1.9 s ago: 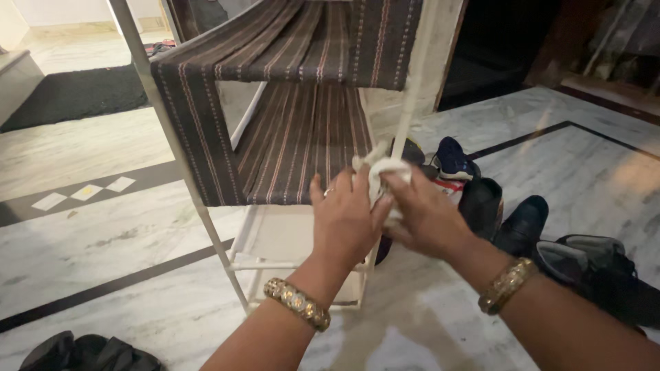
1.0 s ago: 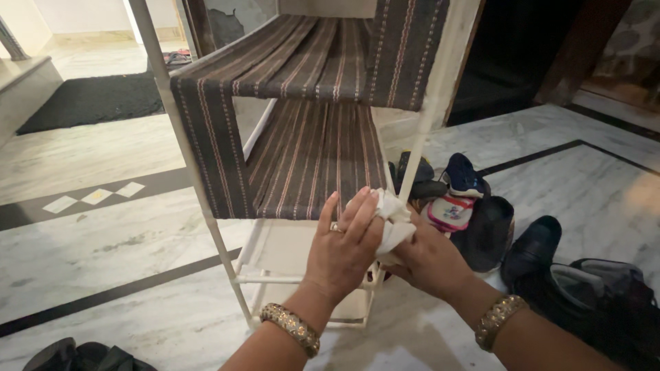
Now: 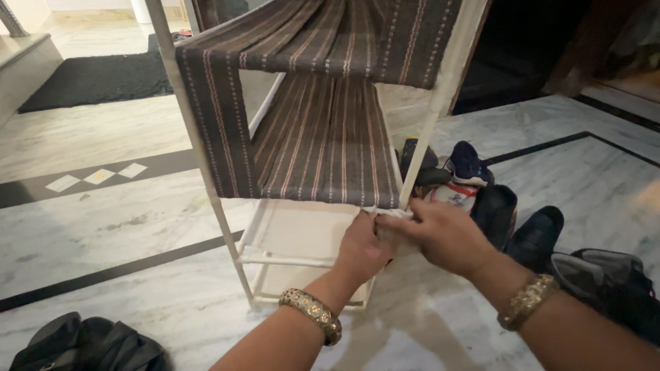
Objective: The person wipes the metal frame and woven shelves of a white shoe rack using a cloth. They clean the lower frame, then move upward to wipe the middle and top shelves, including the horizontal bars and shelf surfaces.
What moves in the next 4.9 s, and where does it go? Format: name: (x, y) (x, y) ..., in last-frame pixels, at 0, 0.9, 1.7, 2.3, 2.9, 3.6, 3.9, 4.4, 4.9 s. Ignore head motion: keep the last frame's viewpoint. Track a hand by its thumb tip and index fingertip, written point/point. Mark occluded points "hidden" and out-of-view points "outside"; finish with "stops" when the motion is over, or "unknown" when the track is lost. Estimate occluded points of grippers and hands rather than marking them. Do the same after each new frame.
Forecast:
off-white cleaning cloth: (388, 218) (375, 265) (329, 269) (296, 237) (312, 236) (281, 238) (314, 237) (339, 236) (281, 235)
left hand: (395, 232)/(387, 210) (361, 250)/(352, 254) (289, 234)/(294, 236) (250, 225)/(258, 204) (314, 292)/(317, 233) (270, 283)/(279, 240) (320, 301)/(323, 241) (344, 265)/(347, 246) (273, 264)/(283, 239)
right hand: (417, 232)/(380, 221) (393, 298)/(368, 237) (354, 274)/(344, 236) (362, 240)/(339, 222) (356, 280)/(329, 252) (320, 276)/(290, 247) (353, 277)/(332, 248) (368, 271)/(359, 243) (310, 269)/(293, 241)

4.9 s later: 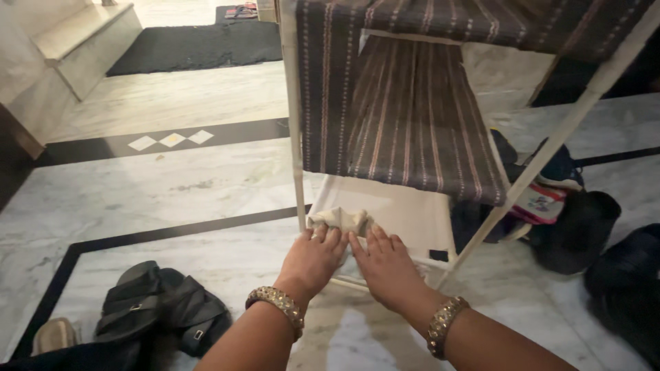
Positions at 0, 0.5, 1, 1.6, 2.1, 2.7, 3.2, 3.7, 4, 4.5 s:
off-white cleaning cloth: (342, 225) (321, 240) (311, 219) (310, 107) (309, 163) (303, 185) (302, 206) (297, 188) (301, 169) (324, 145)
left hand: (333, 254)/(344, 230) (292, 242)/(293, 239) (302, 213)/(287, 186) (317, 115)/(278, 64) (341, 186)/(294, 144) (331, 207)/(315, 176) (311, 214)/(313, 197) (321, 190)/(330, 181) (333, 185)/(314, 160) (363, 181)/(309, 135)
right hand: (370, 264)/(355, 233) (340, 296)/(330, 238) (345, 246)/(329, 236) (362, 173)/(343, 153) (344, 220)/(336, 186) (344, 234)/(335, 201) (345, 222)/(327, 199) (343, 237)/(321, 192) (340, 233)/(334, 195) (368, 200)/(370, 171)

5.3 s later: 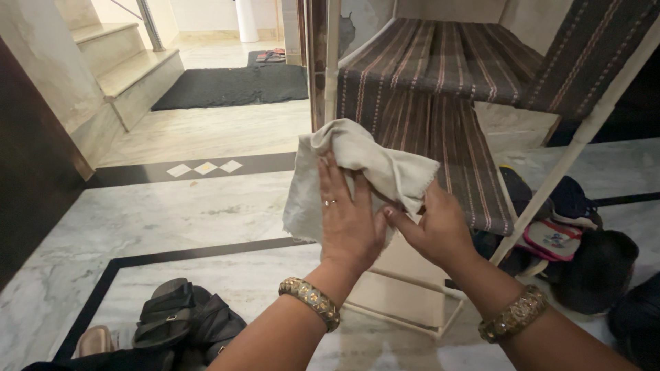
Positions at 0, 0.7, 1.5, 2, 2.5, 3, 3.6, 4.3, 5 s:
off-white cleaning cloth: (356, 170) (355, 167) (349, 174) (353, 173) (348, 178) (397, 183) (455, 191) (421, 199) (391, 197)
left hand: (388, 209)/(356, 164) (395, 215)/(376, 166) (377, 221)/(371, 176) (373, 219)/(372, 177) (379, 220)/(376, 186) (431, 233)/(422, 192) (490, 247)/(485, 209) (416, 234)/(424, 213) (368, 224)/(381, 207)
right hand: (389, 209)/(404, 179) (402, 189)/(407, 184) (381, 221)/(398, 187) (384, 210)/(424, 158) (391, 210)/(404, 206) (429, 216)/(441, 212) (503, 238)/(502, 227) (457, 228)/(447, 209) (405, 217)/(396, 197)

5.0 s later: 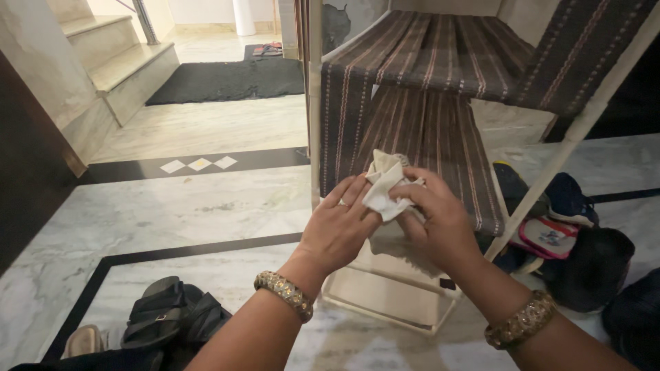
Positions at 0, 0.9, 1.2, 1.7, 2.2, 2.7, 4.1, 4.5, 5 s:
off-white cleaning cloth: (390, 194) (439, 198) (450, 200) (435, 195) (395, 187) (391, 202) (390, 174) (396, 178) (445, 201)
left hand: (366, 221)/(379, 203) (479, 259)/(474, 213) (478, 249)/(475, 222) (404, 228)/(405, 224) (366, 223)/(366, 222) (362, 219)/(358, 209) (390, 213)/(403, 153) (409, 234)/(423, 175) (456, 250)/(504, 219)
right hand: (404, 213)/(395, 193) (501, 233)/(487, 213) (505, 241)/(496, 216) (435, 233)/(430, 204) (379, 219)/(364, 186) (367, 223)/(354, 184) (418, 198)/(408, 155) (425, 219)/(424, 188) (454, 237)/(444, 211)

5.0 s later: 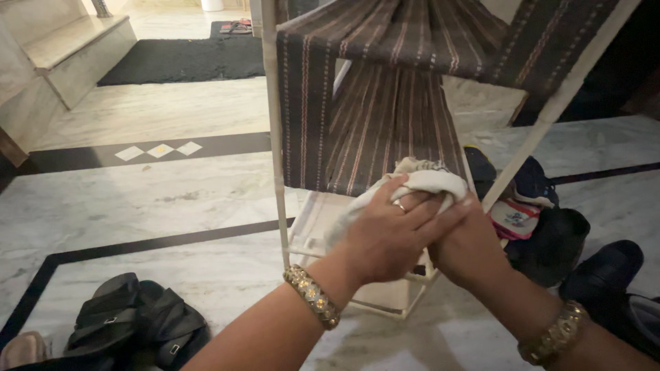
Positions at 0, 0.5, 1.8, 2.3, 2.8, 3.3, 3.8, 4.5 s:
off-white cleaning cloth: (412, 185) (367, 182) (356, 240) (331, 229) (345, 233) (386, 242) (340, 232) (365, 239)
left hand: (422, 235)/(469, 203) (340, 215)/(377, 196) (307, 251)/(326, 218) (303, 251)/(317, 235) (334, 260)/(344, 243) (381, 270)/(389, 258) (296, 242)/(304, 222) (340, 265)/(345, 235)
right hand: (422, 222)/(412, 195) (382, 239)/(377, 197) (364, 273)/(372, 223) (341, 265)/(331, 241) (370, 274)/(361, 265) (410, 289)/(409, 283) (373, 290)/(344, 256) (394, 290)/(377, 265)

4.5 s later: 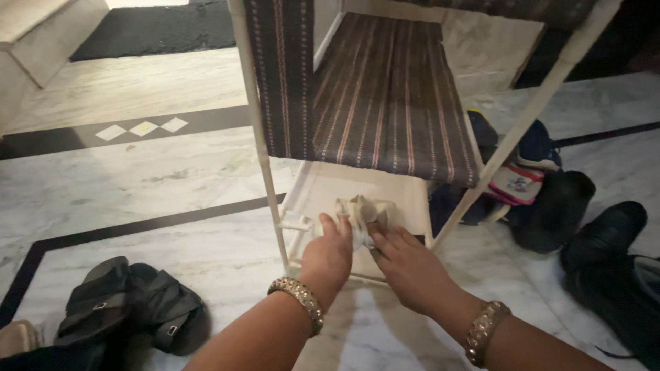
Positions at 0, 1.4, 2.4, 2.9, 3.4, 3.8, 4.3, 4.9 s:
off-white cleaning cloth: (361, 218) (458, 196) (419, 254) (411, 249) (421, 258) (413, 265) (417, 255) (380, 255)
left hand: (335, 247)/(340, 216) (453, 208)/(451, 179) (389, 244)/(375, 239) (407, 251)/(398, 234) (411, 262)/(389, 248) (408, 269)/(400, 256) (409, 262)/(409, 251) (382, 272)/(364, 240)
right hand: (392, 271)/(374, 245) (459, 197)/(478, 166) (460, 224)/(445, 221) (421, 253)/(439, 219) (421, 262)/(424, 242) (415, 269)/(414, 260) (415, 253)/(411, 251) (384, 271)/(395, 240)

